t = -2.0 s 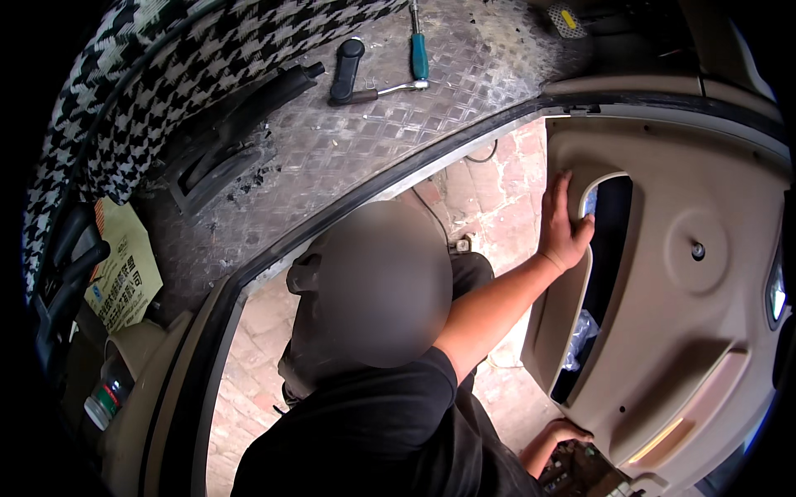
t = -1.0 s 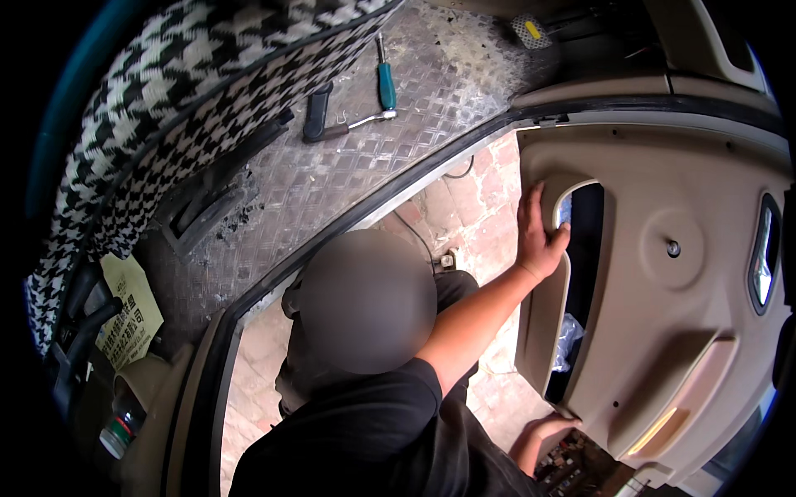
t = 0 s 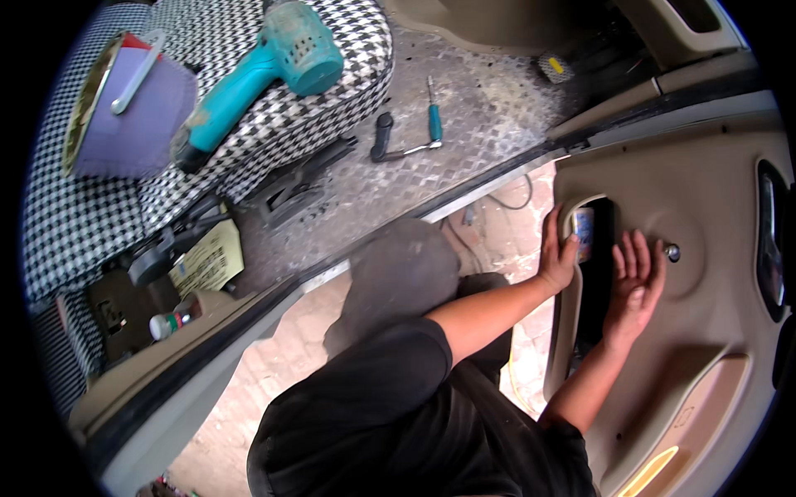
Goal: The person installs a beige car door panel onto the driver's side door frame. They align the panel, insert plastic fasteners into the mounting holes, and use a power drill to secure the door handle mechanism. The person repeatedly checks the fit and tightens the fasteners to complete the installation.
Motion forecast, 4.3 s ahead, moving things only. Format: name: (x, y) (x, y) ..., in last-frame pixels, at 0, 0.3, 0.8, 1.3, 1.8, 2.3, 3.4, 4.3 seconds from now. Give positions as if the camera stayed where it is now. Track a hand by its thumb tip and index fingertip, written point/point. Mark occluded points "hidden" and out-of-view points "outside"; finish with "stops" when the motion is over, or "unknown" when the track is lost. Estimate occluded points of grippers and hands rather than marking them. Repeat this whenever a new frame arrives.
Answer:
beige car door panel: (684, 311) (678, 307) (679, 288) (682, 291) (683, 291) (691, 308) (694, 306) (687, 316)
purple paint can of fasteners: (131, 109) (131, 109) (131, 109) (100, 59) (570, 65) (509, 144) (502, 166) (486, 121)
left hand: (575, 236)/(556, 204) (568, 227)/(551, 199) (515, 148)/(500, 93) unknown
right hand: (641, 291)/(658, 240) (663, 294)/(653, 230) (651, 268)/(635, 222) (630, 252)/(622, 218) (618, 259)/(618, 224) (615, 286)/(624, 240) (622, 291)/(625, 244) (614, 292)/(625, 243)

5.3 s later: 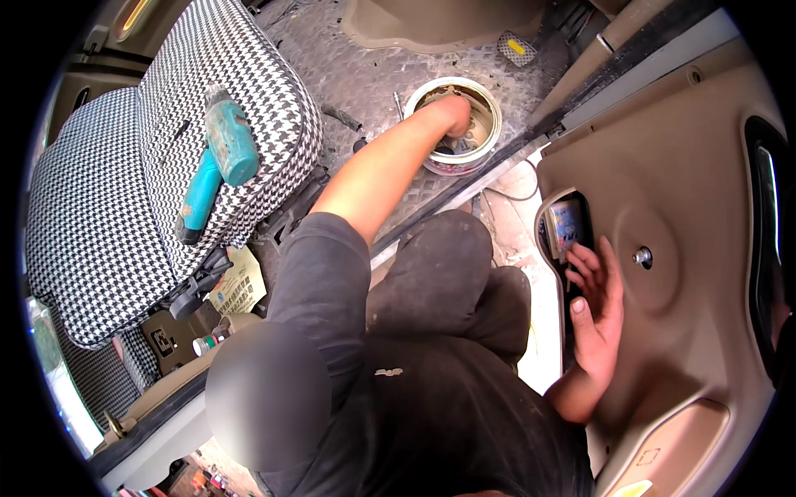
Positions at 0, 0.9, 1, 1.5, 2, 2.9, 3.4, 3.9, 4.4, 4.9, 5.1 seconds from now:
beige car door panel: (684, 323) (687, 322) (685, 323) (693, 319) (711, 299) (699, 268) (703, 287) (698, 302) (696, 297) (696, 295) (695, 289)
teal cordless drill: (221, 155) (221, 155) (221, 155) (221, 155) (221, 155) (239, 147) (386, 331) (397, 337) (402, 328) (403, 326) (406, 323)
small metal screw: hidden hidden hidden hidden hidden hidden (569, 292) (568, 313) (565, 310) stops
left hand: (450, 129)/(452, 126) (457, 131)/(456, 120) (454, 130)/(454, 121) (469, 126)/(456, 118) (565, 271)/(561, 274) (270, 177)/(240, 144) (395, 354)/(415, 313) (393, 357)/(419, 333) (400, 360)/(423, 314) (399, 352)/(418, 333) (404, 343)/(411, 328)
right hand: (576, 298)/(604, 238) (567, 286)/(599, 231) (566, 285)/(598, 231) (562, 282)/(577, 241) (565, 267)/(561, 253) (575, 256)/(569, 257) (575, 290)/(568, 290) (578, 312)/(570, 313) (572, 308)/(567, 311) (565, 309)/(563, 312) (562, 304)/(560, 310)

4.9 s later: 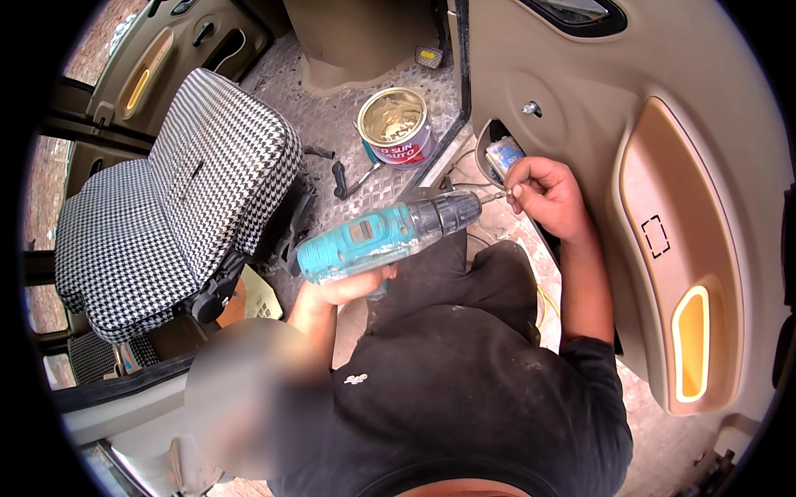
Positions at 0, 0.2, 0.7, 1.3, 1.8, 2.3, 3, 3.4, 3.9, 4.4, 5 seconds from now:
beige car door panel: (612, 114) (613, 116) (611, 110) (613, 110) (613, 110) (630, 102) (653, 121) (657, 126) (658, 122) stops
teal cordless drill: (377, 239) (383, 246) (394, 247) (401, 246) (413, 253) (388, 179) (394, 73) (398, 38) (408, 45) (405, 38) (412, 41)
small metal screw: (511, 193) (512, 193) (520, 181) (522, 180) (538, 170) (536, 58) outside outside hidden hidden hidden
left hand: (384, 274)/(395, 250) (391, 274)/(392, 255) (413, 277)/(426, 250) (419, 276)/(430, 254) (428, 273)/(433, 265) (428, 218)/(434, 172) (419, 119)/(438, 94) (427, 95)/(448, 60) (445, 105)/(450, 62) (440, 92)/(458, 64) (453, 97)/(465, 78)
right hand: (511, 188)/(511, 192) (510, 190)/(512, 197) (527, 166)/(517, 183) (527, 162)/(515, 174) (555, 158)/(527, 162) (583, 158)/(522, 131) (571, 173)/(527, 142) (565, 175)/(527, 142) (565, 173)/(527, 140) (563, 170)/(527, 139) (562, 165)/(524, 135)

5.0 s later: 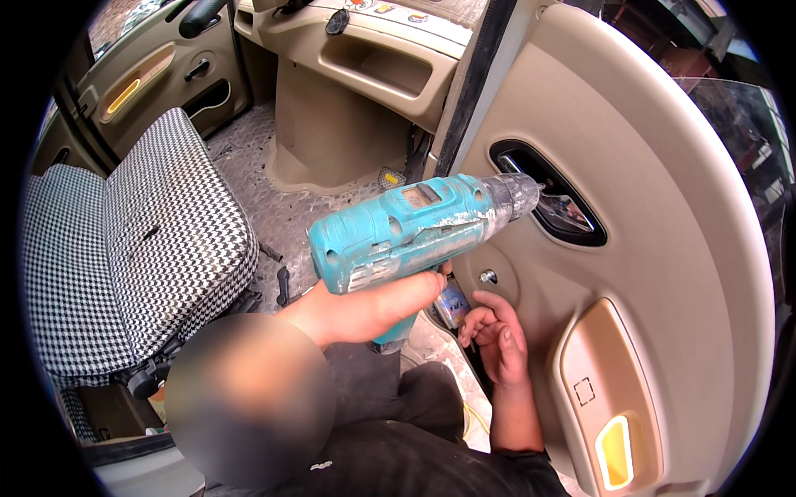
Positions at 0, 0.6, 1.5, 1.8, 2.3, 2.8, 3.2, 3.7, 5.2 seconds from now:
teal cordless drill: (417, 230) (417, 231) (419, 237) (403, 227) (427, 343) (482, 378) (486, 384) (496, 399) (455, 429)
left hand: (435, 282)/(446, 260) (448, 282)/(460, 269) (448, 286)/(467, 249) (430, 269)/(454, 236) (440, 361)/(433, 321) (463, 377)/(477, 343) (463, 335)/(436, 268) (492, 319)/(525, 270) (498, 300)/(505, 244)
right hand: (508, 327)/(476, 291) (509, 325)/(476, 289) (507, 321)/(476, 287) (509, 321)/(477, 284) (432, 393)/(446, 316) (457, 327)/(431, 335) (451, 346)/(481, 312) (443, 362)/(490, 319) (425, 423)/(454, 394)

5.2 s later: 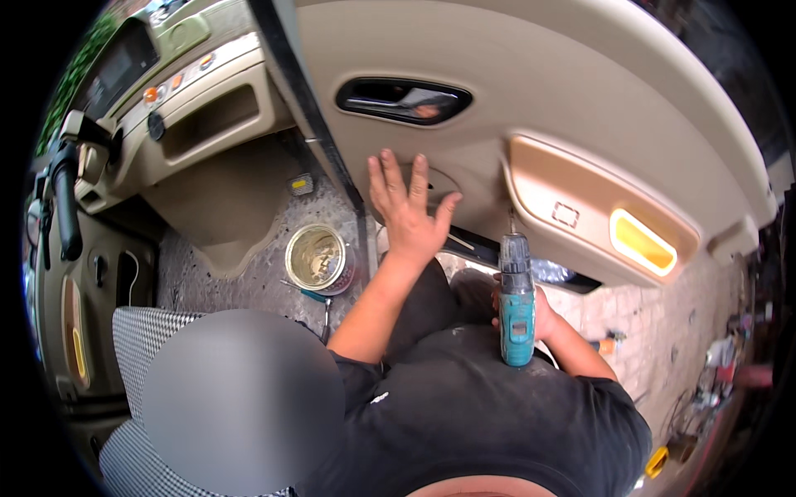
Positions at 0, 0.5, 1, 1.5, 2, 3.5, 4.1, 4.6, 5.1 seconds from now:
beige car door panel: (510, 130) (524, 134) (529, 133) (510, 129) (512, 113) (573, 126) (573, 120) (497, 117) (523, 139)
teal cordless drill: (516, 311) (516, 334) (533, 342) (561, 362) (506, 392) hidden hidden hidden hidden
left hand: (455, 196)/(421, 154) (461, 199)/(374, 160) (459, 191)/(377, 152) (426, 184)/(349, 152) (391, 177)/(327, 149) (399, 180)/(327, 145) (395, 174)/(323, 143) (434, 197)/(357, 164) (369, 282)/(361, 276)
right hand: (493, 326)/(491, 287) (499, 349)/(499, 321) (508, 340)/(518, 324) (554, 372)/(560, 372) (499, 392)/(506, 392) (612, 247)/(657, 246) (641, 242)/(658, 221) (658, 234)/(660, 224) (654, 227)/(656, 217)

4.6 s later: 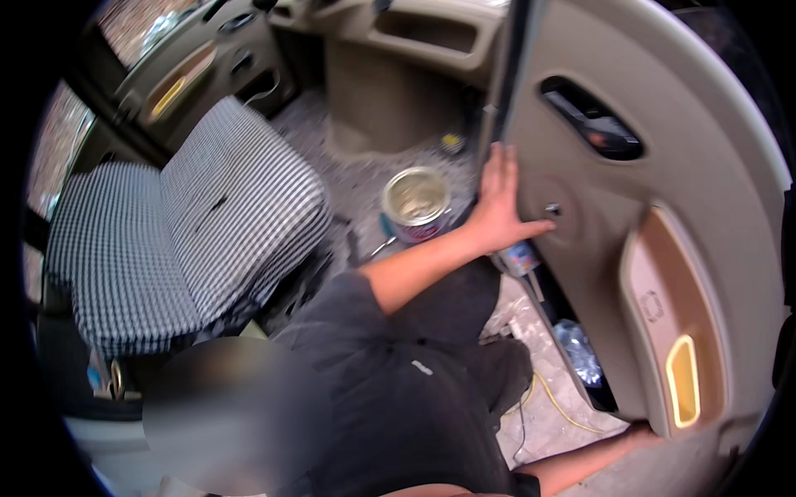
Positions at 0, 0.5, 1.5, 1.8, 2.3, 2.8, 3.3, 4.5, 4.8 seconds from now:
beige car door panel: (634, 205) (636, 250) (629, 265) (632, 264) (641, 259) (633, 256) (636, 234) (697, 262) (704, 260)
left hand: (542, 224)/(507, 148) (434, 249)/(433, 240) (357, 246)/(337, 237) (396, 185)/(394, 176) (418, 207)/(423, 206) (431, 199)/(427, 198) (448, 190)/(453, 181) (440, 367)/(442, 368) (469, 374)/(474, 370)
right hand: (671, 417)/(679, 411) (674, 407)/(681, 401) (671, 406)/(678, 397) (673, 407)/(681, 398) (673, 414)/(680, 406) (672, 416)/(680, 407) (664, 430)/(672, 421) (653, 383)/(677, 401) (655, 381)/(678, 396)

